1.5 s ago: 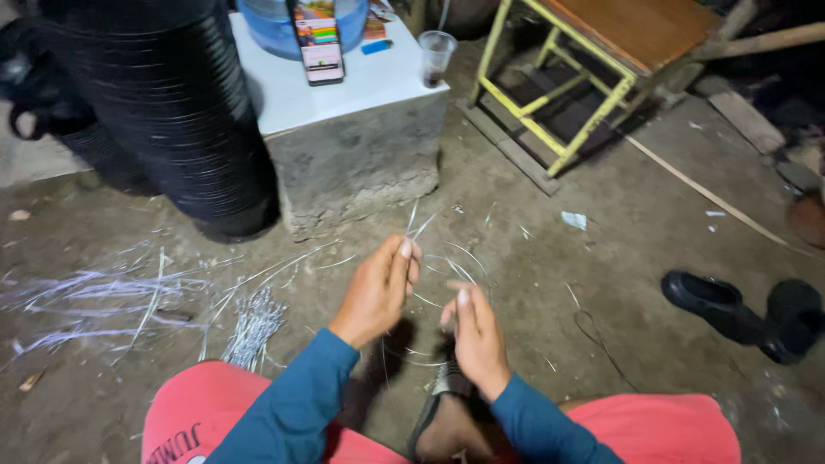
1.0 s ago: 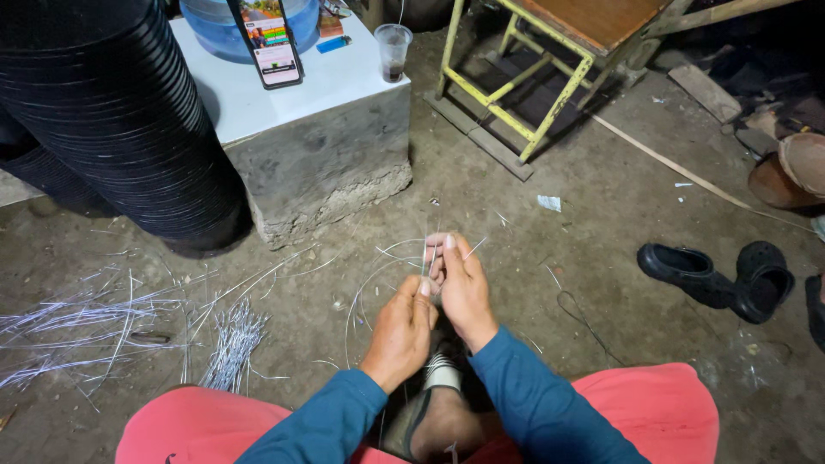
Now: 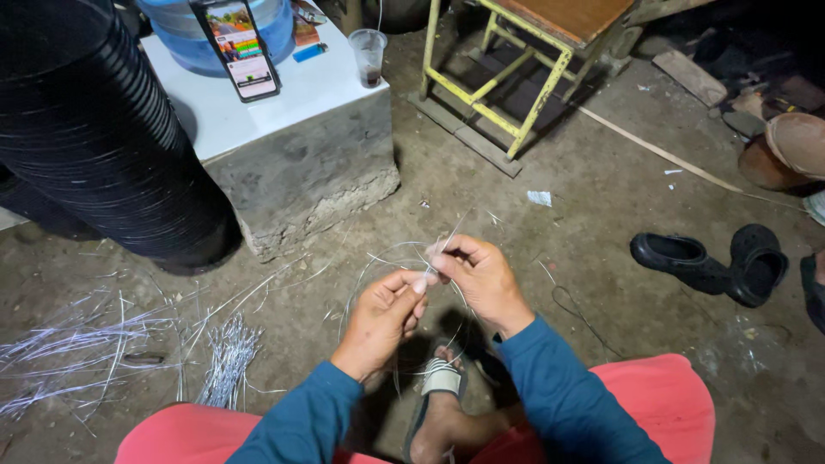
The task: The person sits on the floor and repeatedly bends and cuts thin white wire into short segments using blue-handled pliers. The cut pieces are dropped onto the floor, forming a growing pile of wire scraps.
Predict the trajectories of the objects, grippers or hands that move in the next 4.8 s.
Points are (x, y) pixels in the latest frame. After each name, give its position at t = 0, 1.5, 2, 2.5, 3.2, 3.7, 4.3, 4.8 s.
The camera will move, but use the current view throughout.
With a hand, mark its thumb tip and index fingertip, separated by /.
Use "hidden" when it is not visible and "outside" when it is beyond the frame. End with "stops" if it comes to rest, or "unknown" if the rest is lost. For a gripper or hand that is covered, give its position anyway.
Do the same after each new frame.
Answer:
bunch of long looped white wire: (431, 269) (425, 270) (416, 262) (400, 240) (371, 228) (335, 285) (383, 264) (418, 269)
left hand: (423, 285)/(436, 286) (416, 285)/(425, 288) (409, 279)/(417, 279) (393, 260)/(405, 259) (368, 244)/(381, 246) (306, 220)/(316, 222) (357, 238)/(377, 266) (409, 293)/(417, 299)
right hand: (438, 262)/(432, 261) (443, 244)/(433, 239) (446, 235)/(438, 211) (413, 246)/(401, 210) (376, 218)/(364, 188) (355, 323)/(345, 347) (383, 275)/(374, 277) (435, 233)/(424, 232)

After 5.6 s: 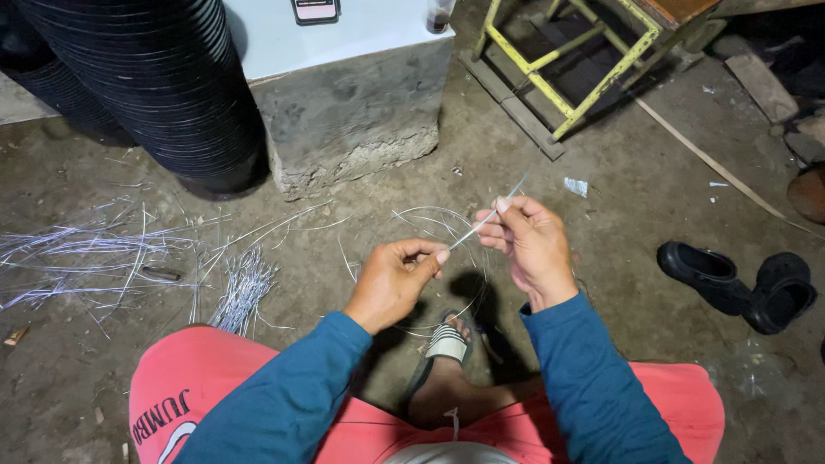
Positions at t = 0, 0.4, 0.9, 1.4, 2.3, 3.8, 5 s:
bunch of long looped white wire: (467, 235) (459, 235) (459, 235) (443, 227) (442, 237) (441, 221) (457, 245)
left hand: (444, 260)/(447, 254) (433, 254)/(432, 253) (436, 252)/(434, 250) (426, 243)/(429, 240) (432, 241)/(430, 239) (432, 233)/(437, 235) (451, 251)/(454, 262)
right hand: (506, 204)/(497, 206) (497, 205)/(489, 209) (490, 207)/(485, 210) (474, 221)/(467, 211) (450, 250)/(460, 234) (449, 249)/(440, 226) (462, 251)/(455, 242)

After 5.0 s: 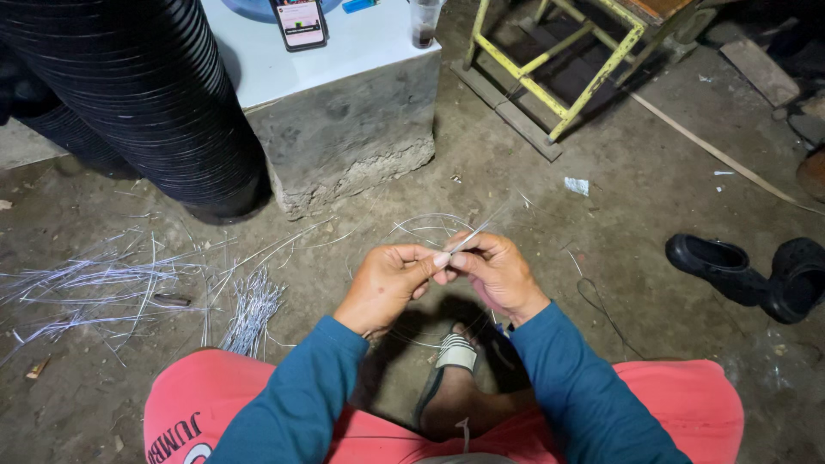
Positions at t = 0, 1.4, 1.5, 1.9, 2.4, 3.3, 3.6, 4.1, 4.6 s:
bunch of long looped white wire: (451, 253) (411, 256) (409, 259) (463, 252) (458, 258) (468, 256) (474, 256) (477, 262) (452, 254)
left hand: (445, 259)/(449, 270) (415, 218)/(426, 217) (414, 215)/(427, 214) (435, 255)/(449, 261) (431, 250)/(442, 253) (427, 267)/(432, 280) (433, 277)/(435, 280) stops
right hand: (457, 258)/(450, 250) (392, 299)/(384, 301) (399, 294)/(390, 298) (497, 219)/(486, 214) (484, 228)/(473, 224) (526, 205)/(515, 201) (542, 204)/(531, 200) (530, 222)/(520, 216) (526, 300)/(532, 302)

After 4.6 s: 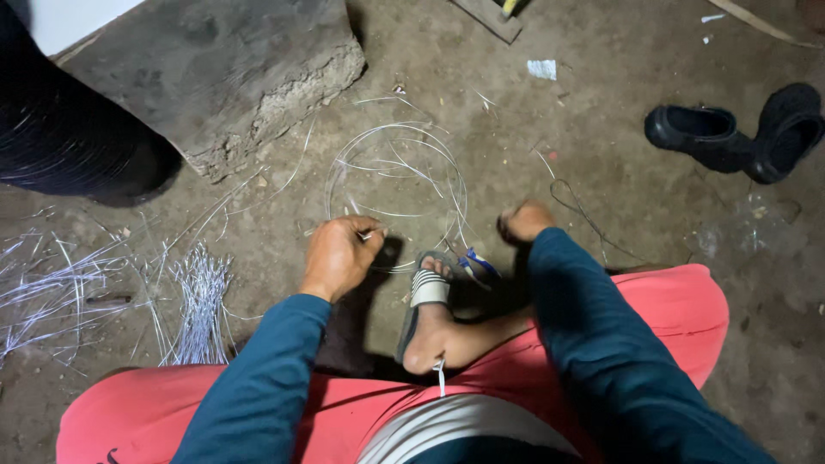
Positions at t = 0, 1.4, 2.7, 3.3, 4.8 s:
blue-handled pliers: (472, 262) (414, 253) (446, 272) hidden hidden
bunch of long looped white wire: (397, 193) (385, 193) (398, 196) (401, 197) (359, 187)
left hand: (379, 234)/(378, 225) (380, 221)/(384, 225) (377, 256)/(373, 261) (363, 248)/(367, 246) (281, 194)/(275, 189)
right hand: (499, 217)/(506, 217) (416, 270)/(411, 273) (461, 293)/(462, 288) (493, 244)/(492, 233) (427, 140)/(428, 139)

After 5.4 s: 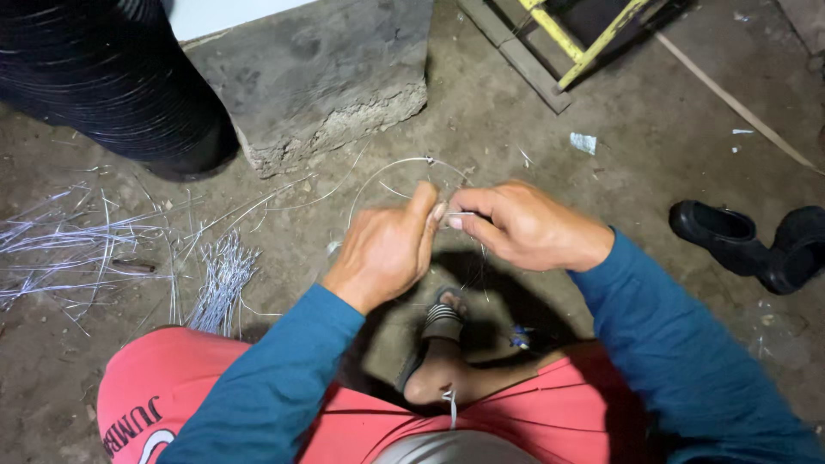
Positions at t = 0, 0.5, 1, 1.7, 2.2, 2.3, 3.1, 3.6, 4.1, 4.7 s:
bunch of long looped white wire: (441, 210) (449, 235) (428, 261) (402, 339) (420, 242) (417, 261) (474, 261) (404, 265) (390, 257) (410, 248)
left hand: (441, 215)/(432, 204) (405, 186)/(393, 175) (304, 149)/(297, 151) (286, 140)/(288, 144) (351, 192)/(345, 191) (370, 200)/(363, 196) (421, 261)/(414, 254) (394, 221)/(408, 224) (400, 232)/(419, 225) (410, 239)/(424, 239)
right hand: (457, 226)/(456, 221) (498, 194)/(492, 192) (557, 149)/(548, 152) (527, 213)/(525, 197) (487, 181)/(483, 172) (462, 202)/(458, 192) (492, 194)/(471, 182) (396, 299)/(389, 314) (393, 302)/(389, 309) (428, 283)/(418, 271)

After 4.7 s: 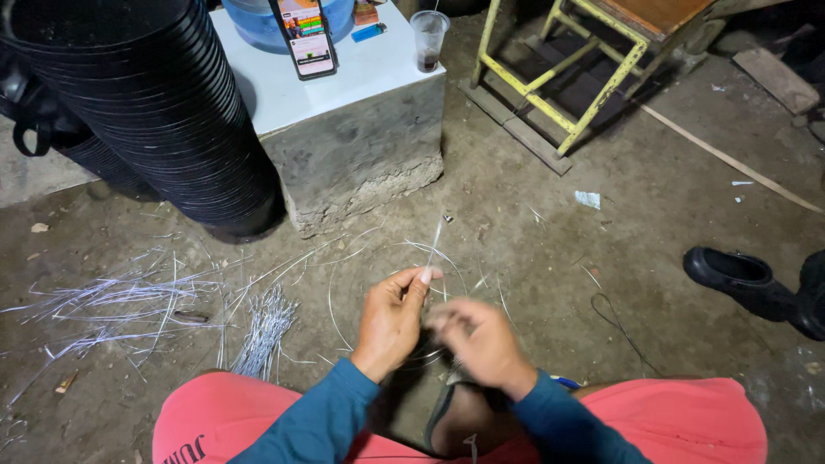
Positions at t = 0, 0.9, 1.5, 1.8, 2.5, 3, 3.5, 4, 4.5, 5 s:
bunch of long looped white wire: (427, 271) (447, 285) (449, 283) (445, 272) (436, 257) (398, 264) (402, 270) (405, 271) (473, 253) (426, 228)
left hand: (427, 278)/(439, 278) (446, 291)/(448, 308) (438, 294)/(448, 301) (435, 285)/(449, 288) (430, 263)/(442, 266) (398, 224)/(408, 223) (398, 215)/(411, 213) (403, 213)/(415, 210) (453, 284)/(464, 281) (422, 221)/(438, 225)
right hand: (445, 316)/(435, 306) (459, 294)/(445, 277) (466, 279)/(460, 273) (460, 277)/(458, 245) (454, 274)/(447, 243) (394, 321)/(388, 334) (395, 319)/(384, 331) (405, 307)/(395, 321) (502, 219)/(485, 213) (429, 279)/(415, 279)

